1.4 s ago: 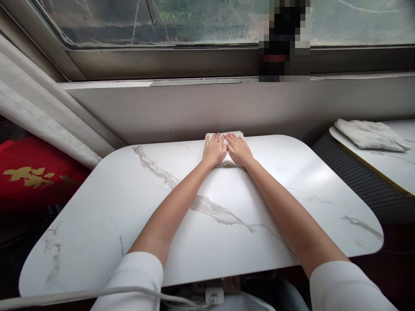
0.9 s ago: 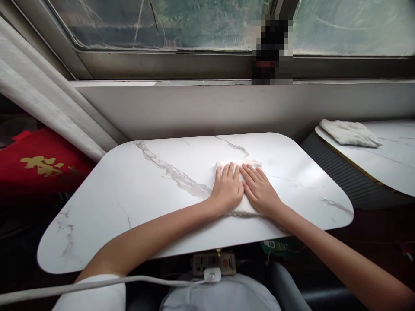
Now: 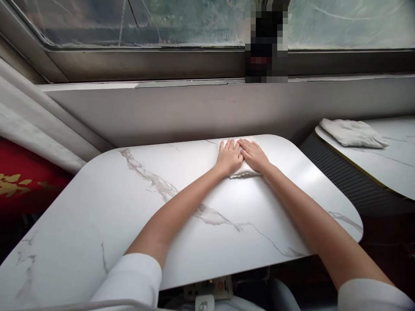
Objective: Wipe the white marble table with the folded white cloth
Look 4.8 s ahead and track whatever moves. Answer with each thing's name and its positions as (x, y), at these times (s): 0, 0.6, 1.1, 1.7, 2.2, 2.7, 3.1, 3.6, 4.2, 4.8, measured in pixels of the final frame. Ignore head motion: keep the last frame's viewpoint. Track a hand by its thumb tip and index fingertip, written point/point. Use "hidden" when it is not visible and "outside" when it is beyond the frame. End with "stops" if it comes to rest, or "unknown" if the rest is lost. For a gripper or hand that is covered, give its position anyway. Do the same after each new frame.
folded white cloth: (241, 159) (260, 157) (301, 214) (313, 195) (280, 151) (273, 147) (284, 173) (273, 232) (238, 159) (232, 154)
left hand: (240, 152)/(238, 143) (259, 152)/(254, 141) (308, 211)/(296, 186) (318, 191)/(306, 171) (280, 146)/(274, 136) (273, 142)/(270, 133) (285, 168)/(280, 154) (275, 233)/(272, 202) (237, 156)/(235, 144) (231, 148)/(229, 138)
right hand: (242, 150)/(237, 142) (261, 151)/(256, 142) (308, 208)/(296, 185) (317, 186)/(304, 168) (281, 144)/(273, 136) (277, 140)/(269, 133) (287, 166)/(280, 154) (275, 227)/(273, 200) (240, 153)/(235, 144) (234, 146)/(230, 138)

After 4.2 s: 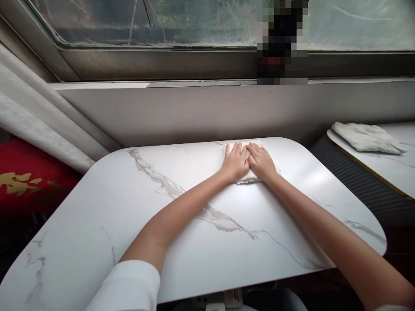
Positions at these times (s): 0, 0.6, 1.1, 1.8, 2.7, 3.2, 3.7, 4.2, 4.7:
folded white cloth: (248, 162) (242, 156) (242, 221) (201, 197) (188, 157) (169, 232) (128, 248) (142, 169) (119, 168)
left hand: (248, 158)/(246, 147) (241, 151)/(239, 140) (243, 217)/(242, 193) (199, 186)/(198, 169) (184, 150)/(187, 142) (168, 221)/(178, 196) (124, 237)/(135, 208) (137, 163)/(145, 152) (113, 162)/(123, 152)
right hand: (251, 156)/(245, 147) (244, 148)/(240, 140) (245, 217)/(240, 192) (204, 193)/(203, 172) (185, 157)/(188, 143) (171, 249)/(170, 203) (121, 256)/(131, 212) (141, 159)/(145, 148) (115, 162)/(123, 149)

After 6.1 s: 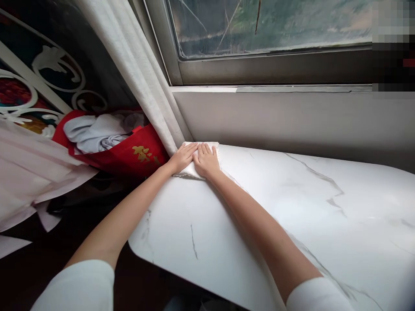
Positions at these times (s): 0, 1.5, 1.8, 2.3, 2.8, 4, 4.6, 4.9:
folded white cloth: (195, 161) (222, 191) (241, 157) (246, 169) (276, 271) (292, 168) (359, 282) outside
left hand: (193, 154)/(199, 146) (220, 183)/(224, 169) (239, 150)/(241, 142) (244, 163)/(247, 152) (273, 261)/(282, 229) (292, 162)/(294, 152) (368, 279)/(356, 239) outside/(397, 281)
right hand: (194, 154)/(199, 144) (222, 179)/(223, 168) (243, 148)/(242, 141) (249, 163)/(249, 151) (276, 269)/(271, 229) (299, 164)/(297, 152) (365, 277)/(356, 236) outside/(413, 284)

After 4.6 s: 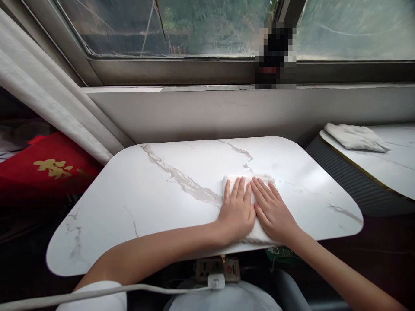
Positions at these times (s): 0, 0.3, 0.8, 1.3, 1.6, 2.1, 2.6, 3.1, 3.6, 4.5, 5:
folded white cloth: (252, 208) (265, 226) (248, 157) (252, 149) (271, 170) (329, 232) (306, 180) (280, 148) (302, 170) (269, 184) (246, 147)
left hand: (255, 203)/(252, 184) (269, 224)/(265, 198) (247, 152)/(246, 143) (253, 145)/(250, 137) (272, 166)/(266, 153) (337, 231)/(324, 202) (309, 176)/(300, 161) (281, 143)/(276, 134) (304, 167)/(296, 153) (271, 177)/(268, 164) (245, 141)/(243, 135)
right hand: (255, 204)/(249, 181) (268, 219)/(264, 195) (250, 150)/(246, 142) (255, 144)/(250, 136) (273, 164)/(266, 153) (333, 225)/(323, 199) (310, 172)/(299, 161) (282, 141)/(275, 134) (306, 164)/(297, 154) (274, 174)/(267, 162) (248, 140)/(244, 134)

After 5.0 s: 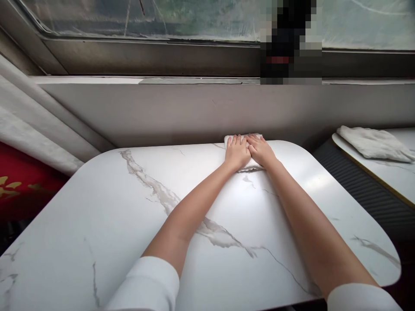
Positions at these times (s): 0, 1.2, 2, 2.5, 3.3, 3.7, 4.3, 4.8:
folded white cloth: (247, 153) (233, 254) (213, 156) (209, 240) (171, 177) (172, 156) (140, 217) (87, 285)
left hand: (247, 146)/(244, 138) (235, 249)/(235, 214) (210, 153)/(211, 142) (205, 232)/(210, 204) (169, 167)/(170, 155) (168, 149)/(171, 140) (138, 205)/(149, 184) (90, 263)/(104, 226)
right hand: (250, 145)/(244, 137) (237, 244)/(228, 210) (214, 151)/(212, 141) (212, 237)/(208, 203) (169, 174)/(170, 157) (169, 152)/(170, 141) (136, 216)/(143, 188) (75, 289)/(93, 236)

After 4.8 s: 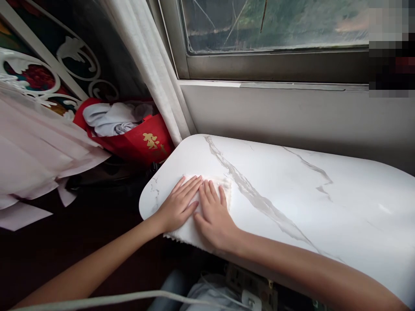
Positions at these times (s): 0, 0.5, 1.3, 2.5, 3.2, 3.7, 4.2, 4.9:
folded white cloth: (197, 212) (216, 153) (186, 165) (210, 145) (210, 186) (234, 207) (255, 153) (264, 214)
left hand: (197, 200)/(206, 180) (215, 145)/(219, 137) (185, 158)/(192, 147) (210, 139)/(215, 132) (207, 177)/(213, 164) (232, 198)/(237, 178) (252, 147)/(256, 139) (264, 204)/(268, 185)
right hand: (195, 209)/(199, 185) (218, 145)/(220, 136) (185, 158)/(191, 146) (212, 139)/(215, 130) (210, 179)/(212, 163) (235, 199)/(233, 178) (259, 147)/(258, 138) (266, 206)/(266, 184)

